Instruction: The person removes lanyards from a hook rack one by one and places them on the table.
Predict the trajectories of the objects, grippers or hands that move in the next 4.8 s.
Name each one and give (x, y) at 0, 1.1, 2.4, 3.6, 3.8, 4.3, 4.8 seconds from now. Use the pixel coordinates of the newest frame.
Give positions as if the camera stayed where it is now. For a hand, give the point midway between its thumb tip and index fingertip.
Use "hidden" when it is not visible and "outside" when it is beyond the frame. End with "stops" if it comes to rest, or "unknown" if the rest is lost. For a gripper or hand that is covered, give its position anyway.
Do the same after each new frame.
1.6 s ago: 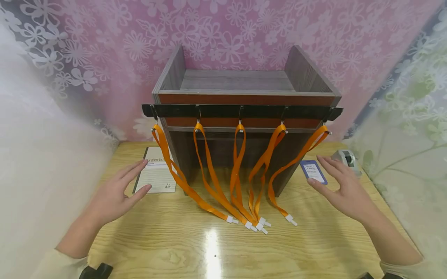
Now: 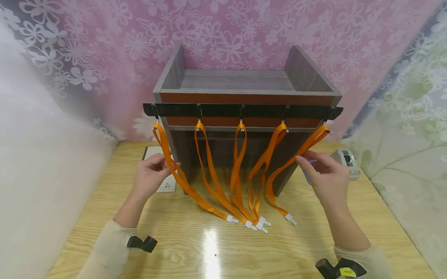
orange lanyard with white clip: (288, 165) (287, 165) (325, 161) hidden hidden hidden hidden
right hand: (304, 157) (305, 149) (349, 138) unknown

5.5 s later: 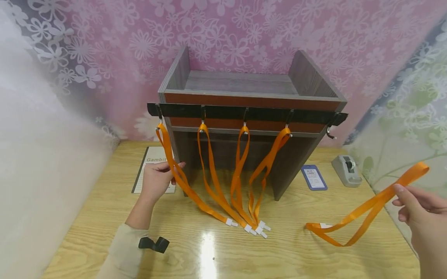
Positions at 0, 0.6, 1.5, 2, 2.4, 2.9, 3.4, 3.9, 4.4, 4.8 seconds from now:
orange lanyard with white clip: (367, 212) (361, 236) (346, 249) (341, 249) (336, 246) (334, 244) stops
right hand: (399, 186) (382, 197) (350, 210) (337, 217) (333, 218) (337, 215) (341, 210) (338, 203) (330, 195) (320, 191)

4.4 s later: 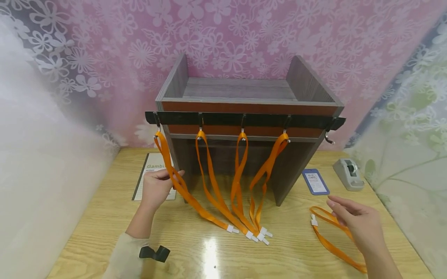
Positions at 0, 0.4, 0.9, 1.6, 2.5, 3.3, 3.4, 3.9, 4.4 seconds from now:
orange lanyard with white clip: (260, 179) (260, 179) (260, 179) (260, 179) (260, 179) (260, 173) (260, 173) (262, 176) (267, 169)
right hand: (331, 199) (321, 195) (311, 192) (295, 186) (271, 173) (265, 168) (265, 169) (266, 173) (270, 167)

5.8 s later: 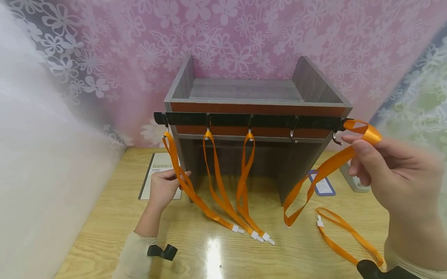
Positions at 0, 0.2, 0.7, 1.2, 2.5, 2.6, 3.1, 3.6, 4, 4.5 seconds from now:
orange lanyard with white clip: (328, 167) (336, 166) (350, 168) (342, 188) (323, 213) (323, 215) (314, 218) (308, 222) (303, 223) (298, 223)
right hand: (357, 142) (373, 134) (385, 141) (374, 161) (344, 207) (344, 209) (332, 219) (322, 225) (315, 231) (309, 235)

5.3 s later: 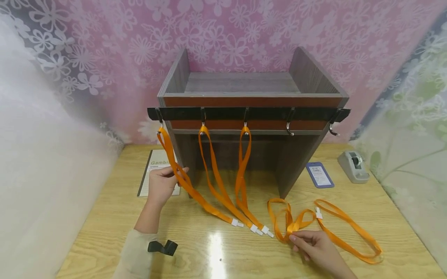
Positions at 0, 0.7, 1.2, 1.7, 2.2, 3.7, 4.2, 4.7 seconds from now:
right hand: (294, 237) (298, 235) (300, 227) (296, 218) (287, 209) (251, 180) (244, 174) (244, 174)

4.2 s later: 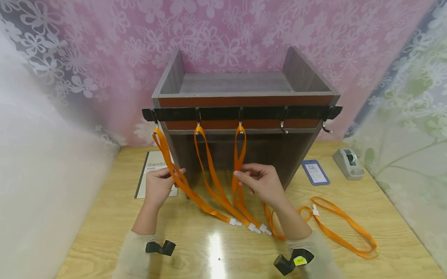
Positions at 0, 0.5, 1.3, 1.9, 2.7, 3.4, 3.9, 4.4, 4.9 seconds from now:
orange lanyard with white clip: (237, 177) (238, 174) (245, 163) (258, 186) (272, 210) (256, 211) (250, 216) (241, 222) (241, 226)
right hand: (241, 174) (241, 174) (247, 171) (262, 166) (267, 182) (257, 191) (253, 200) (250, 208) (248, 216)

